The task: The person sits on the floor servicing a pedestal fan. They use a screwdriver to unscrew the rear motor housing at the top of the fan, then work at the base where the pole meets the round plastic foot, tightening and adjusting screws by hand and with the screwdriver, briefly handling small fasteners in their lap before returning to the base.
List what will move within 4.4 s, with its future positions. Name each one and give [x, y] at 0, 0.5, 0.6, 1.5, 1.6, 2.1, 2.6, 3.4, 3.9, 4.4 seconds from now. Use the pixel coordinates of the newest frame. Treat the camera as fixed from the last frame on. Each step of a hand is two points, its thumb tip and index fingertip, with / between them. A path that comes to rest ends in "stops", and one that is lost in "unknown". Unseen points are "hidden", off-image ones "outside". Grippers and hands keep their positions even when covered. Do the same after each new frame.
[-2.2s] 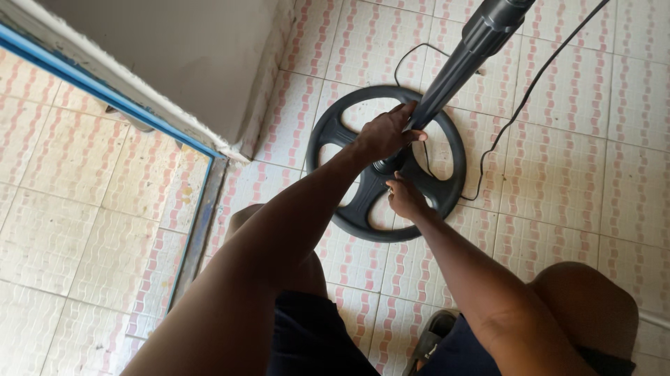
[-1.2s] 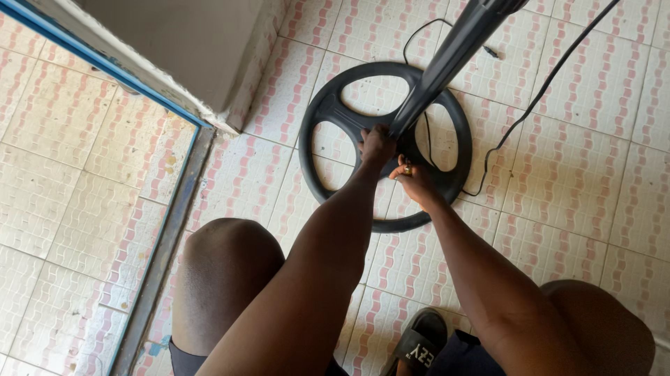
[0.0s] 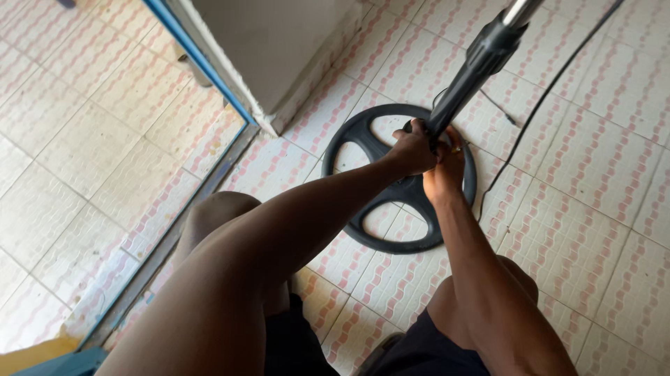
black pedestal fan with round base: [429, 144] [429, 144] [429, 144] [411, 150] [407, 151] [403, 155] [384, 175] [399, 165] stops
round black plastic collar cover: [425, 134] [428, 128] [433, 121] [461, 103] [458, 101] [456, 91] [443, 105] [475, 104] stops
small black and yellow screwdriver: [448, 151] [453, 149] [459, 147] [431, 176] [429, 176] [423, 176] [418, 192] [418, 183] hidden hidden
left hand: [440, 157]/[426, 122] [406, 140]/[411, 110] [409, 134]/[413, 102] [446, 135]/[446, 95] [453, 129]/[449, 83] [451, 117]/[446, 100] [446, 127]/[444, 105] [471, 122]/[470, 111] [473, 128]/[473, 112] [491, 131]/[492, 108]
right hand: [441, 133]/[443, 122] [450, 129]/[448, 121] [459, 125]/[457, 118] [421, 155]/[417, 139] [419, 157]/[414, 142] [417, 156]/[409, 148] [414, 171]/[414, 189] [411, 182]/[413, 178] [401, 178]/[410, 168] [405, 182]/[409, 178]

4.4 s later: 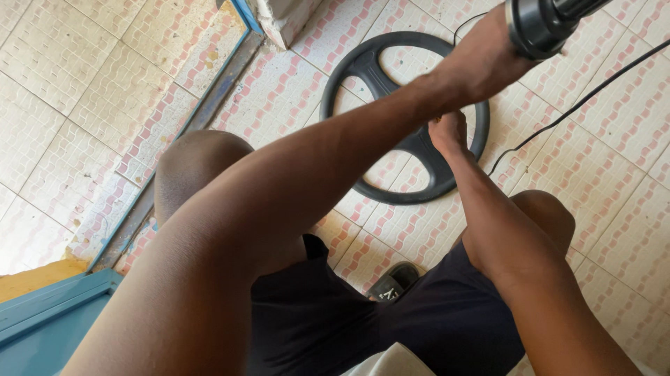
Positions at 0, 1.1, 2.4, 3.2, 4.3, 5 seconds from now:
black pedestal fan with round base: [438, 91] [418, 100] [419, 91] [408, 105] stops
round black plastic collar cover: [538, 22] [512, 20] [506, 11] [492, 24] [499, 22] [500, 21]
small black and yellow screwdriver: hidden [418, 120] [431, 130] [407, 126] stops
left hand: [557, 54]/[565, 24] [505, 61]/[510, 42] [522, 31]/[524, 16] [523, 40]/[533, 20] [519, 40]/[526, 16] [517, 34]/[519, 15]
right hand: [427, 113]/[431, 108] [413, 118]/[415, 110] [434, 132]/[430, 127] [405, 123]/[406, 119] [400, 122]/[407, 115] [402, 118]/[409, 111]

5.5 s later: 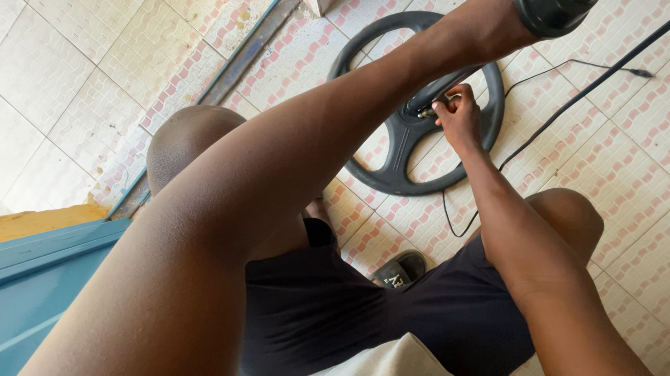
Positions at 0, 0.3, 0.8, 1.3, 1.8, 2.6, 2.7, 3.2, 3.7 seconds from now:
small black and yellow screwdriver: [437, 108] [437, 109] [436, 107] [436, 108] [455, 108] [429, 117] stops
left hand: [568, 28]/[571, 9] [568, 28]/[571, 9] [568, 27]/[573, 12] [568, 29]/[575, 14] [571, 22]/[584, 8] [554, 44]/[556, 31] [555, 48]/[558, 32] [569, 43]/[578, 20] [572, 46]/[585, 20]
right hand: [435, 101]/[442, 96] [435, 101]/[433, 98] [435, 97]/[439, 86] [442, 98]/[436, 90] [465, 86]/[467, 77] [414, 109]/[422, 107] [416, 109]/[423, 105] [418, 112]/[423, 109] [417, 114]/[424, 104]

